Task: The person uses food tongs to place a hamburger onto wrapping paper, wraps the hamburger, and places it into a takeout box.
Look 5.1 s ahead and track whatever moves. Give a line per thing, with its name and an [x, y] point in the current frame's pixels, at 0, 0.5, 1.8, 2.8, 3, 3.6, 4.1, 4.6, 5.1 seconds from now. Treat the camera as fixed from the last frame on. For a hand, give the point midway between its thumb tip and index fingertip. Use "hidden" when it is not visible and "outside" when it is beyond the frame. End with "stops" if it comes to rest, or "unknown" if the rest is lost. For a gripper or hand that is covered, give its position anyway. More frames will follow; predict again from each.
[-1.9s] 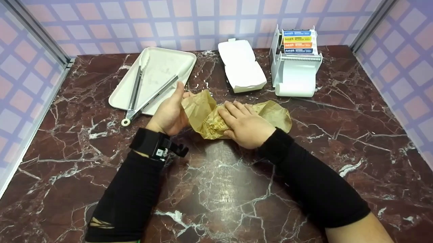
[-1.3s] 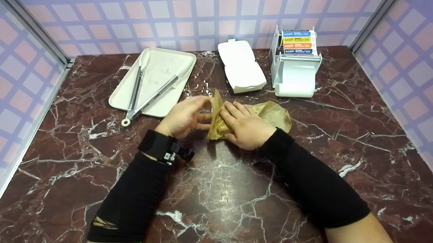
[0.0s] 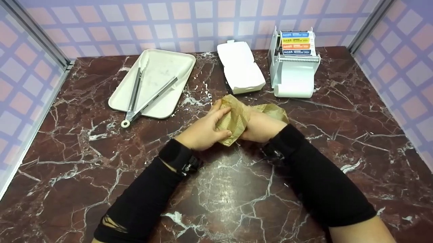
hamburger in brown wrapping paper: [233, 122] [233, 124] [233, 127] [231, 128] [231, 129] [237, 128] [242, 127] stops
left hand: [228, 117] [229, 119] [228, 122] [227, 126] stops
right hand: [224, 122] [227, 119] [235, 113] [230, 123] [231, 123] [240, 116] [261, 112] [263, 111] [263, 99]

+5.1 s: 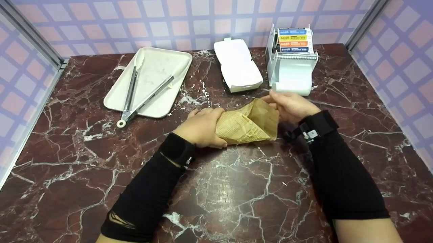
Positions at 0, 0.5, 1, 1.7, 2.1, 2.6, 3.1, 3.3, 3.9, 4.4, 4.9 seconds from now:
hamburger in brown wrapping paper: [240, 126] [239, 125] [235, 125] [228, 124] [225, 124] [222, 124] [219, 126] [218, 126] stops
right hand: [261, 97] [252, 93] [241, 94] [227, 103] [231, 116] [227, 120] [225, 120] [224, 120] [220, 123] stops

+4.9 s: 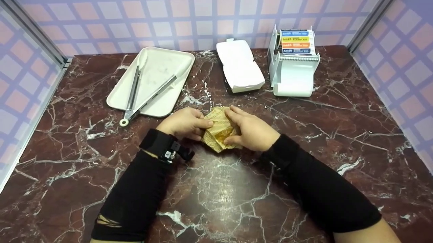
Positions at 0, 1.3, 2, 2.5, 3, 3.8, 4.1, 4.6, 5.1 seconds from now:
hamburger in brown wrapping paper: [219, 129] [226, 128] [228, 129] stops
left hand: [209, 124] [225, 120] stops
right hand: [222, 122] [222, 124] [227, 130] [248, 98] [314, 71] [307, 76] [307, 76] [307, 79] [305, 81]

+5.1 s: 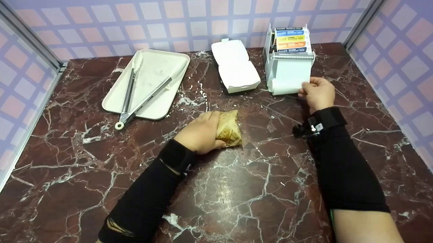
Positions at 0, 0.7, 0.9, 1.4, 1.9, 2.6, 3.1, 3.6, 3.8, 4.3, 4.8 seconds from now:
dark rectangular sticker: [292, 51] [292, 51] [292, 51] [292, 51] [292, 51] [287, 56] [286, 55] [296, 47] [297, 44] [242, 97] [233, 112]
right hand: [301, 80] [300, 82] [300, 83] [300, 85] [300, 87] [287, 56] [288, 55] [296, 46] [296, 45] [242, 98] [231, 114]

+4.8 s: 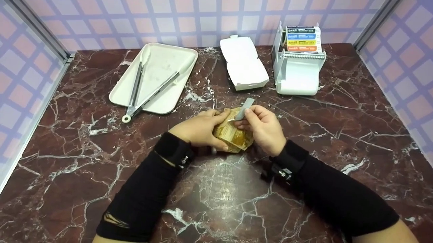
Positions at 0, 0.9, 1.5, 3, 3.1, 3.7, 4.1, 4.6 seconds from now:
dark rectangular sticker: [244, 109] [217, 133] [234, 118] [214, 135] [214, 135] [218, 134] [223, 132] [218, 132]
right hand: [240, 112] [217, 132] [230, 116] [214, 133] [214, 133] [214, 135] [225, 126] [225, 131]

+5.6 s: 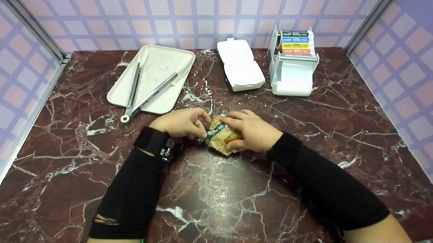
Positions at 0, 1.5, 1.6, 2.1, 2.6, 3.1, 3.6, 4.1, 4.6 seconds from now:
hamburger in brown wrapping paper: [224, 135] [225, 134] [225, 134] [226, 133] [226, 131] [238, 125] [253, 119] [265, 115] [266, 114]
dark rectangular sticker: [214, 132] [220, 128] [220, 128] [222, 127] [223, 127] [235, 121] [250, 115] [264, 110] [266, 109]
left hand: [206, 129] [213, 121] [216, 117] [221, 114] [219, 111] [215, 108] [218, 102] [236, 85] [235, 88]
right hand: [221, 130] [222, 129] [223, 128] [225, 129] [226, 128] [238, 123] [254, 117] [268, 112] [270, 112]

